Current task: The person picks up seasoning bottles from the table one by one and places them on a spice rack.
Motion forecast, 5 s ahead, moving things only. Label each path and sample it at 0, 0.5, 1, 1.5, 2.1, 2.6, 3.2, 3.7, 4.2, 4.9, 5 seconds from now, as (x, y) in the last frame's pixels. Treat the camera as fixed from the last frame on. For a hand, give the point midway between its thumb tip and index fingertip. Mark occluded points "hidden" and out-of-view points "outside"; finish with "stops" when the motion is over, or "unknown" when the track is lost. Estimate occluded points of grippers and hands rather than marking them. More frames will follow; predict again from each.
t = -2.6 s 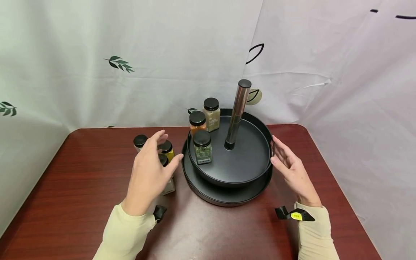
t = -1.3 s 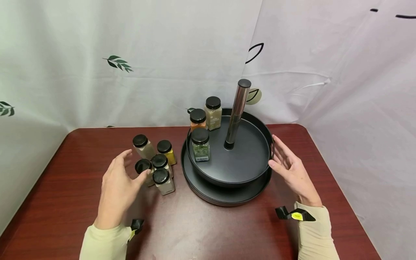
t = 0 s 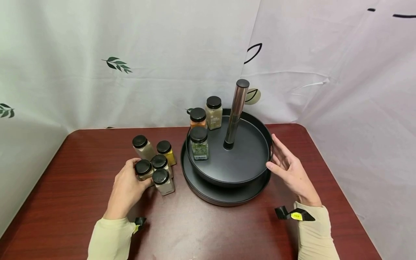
beige spice jar with black lid: (146, 172) (145, 172) (145, 172) (145, 173) (144, 173) (140, 173) (135, 171) (132, 170) (132, 170) (131, 164) (133, 163)
left hand: (139, 171) (141, 171) (144, 171) (143, 172) (142, 173) (137, 172) (132, 170) (129, 169) (131, 169) (130, 162) (131, 161)

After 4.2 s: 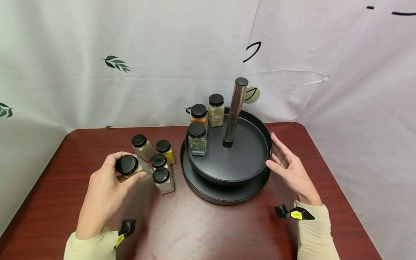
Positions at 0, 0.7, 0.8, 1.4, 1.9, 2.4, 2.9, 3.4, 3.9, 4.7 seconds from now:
beige spice jar with black lid: (132, 168) (130, 162) (132, 161) (146, 154) (162, 152) (181, 150) (197, 150) (207, 153) (211, 155) (212, 155)
left hand: (131, 167) (129, 161) (131, 159) (145, 153) (162, 149) (184, 147) (200, 148) (211, 152) stops

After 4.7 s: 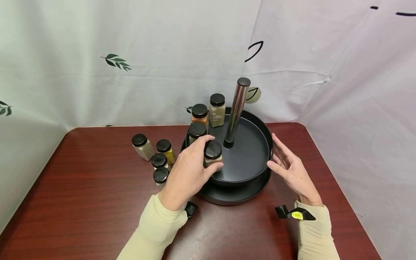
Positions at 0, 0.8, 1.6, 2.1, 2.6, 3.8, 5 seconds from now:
left hand: (215, 152) (205, 152) (160, 159) (158, 168) (156, 173) (160, 179) (162, 181)

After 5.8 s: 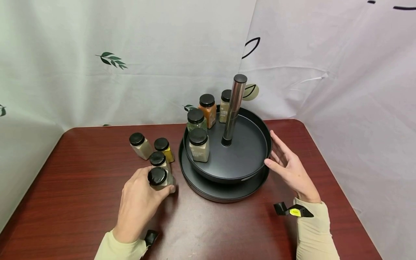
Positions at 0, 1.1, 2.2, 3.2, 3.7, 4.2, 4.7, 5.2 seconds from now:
gray spice jar with black lid: (161, 180) (160, 173) (178, 163) (210, 155) (215, 156) stops
left hand: (159, 180) (157, 172) (178, 163) (211, 154) (214, 154) (217, 154) (217, 153) (216, 150)

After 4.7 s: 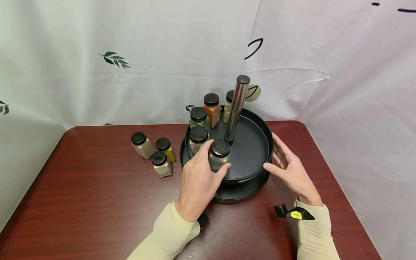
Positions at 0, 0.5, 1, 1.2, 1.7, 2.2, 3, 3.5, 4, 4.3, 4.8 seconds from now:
left hand: (218, 153) (217, 150) (201, 148) (192, 147) (162, 138) (138, 134) (131, 136) (136, 139) stops

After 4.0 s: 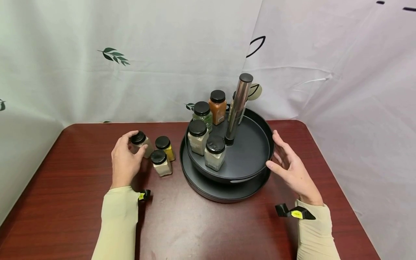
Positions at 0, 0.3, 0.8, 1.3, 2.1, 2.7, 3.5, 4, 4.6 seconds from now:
tan spice jar with black lid: (142, 144) (141, 144) (142, 143) (142, 143) (141, 145) (139, 145) (132, 141) (138, 142) hidden
left hand: (135, 138) (134, 138) (135, 140) (135, 140) (135, 142) (132, 141) (125, 136) (128, 135) (138, 137)

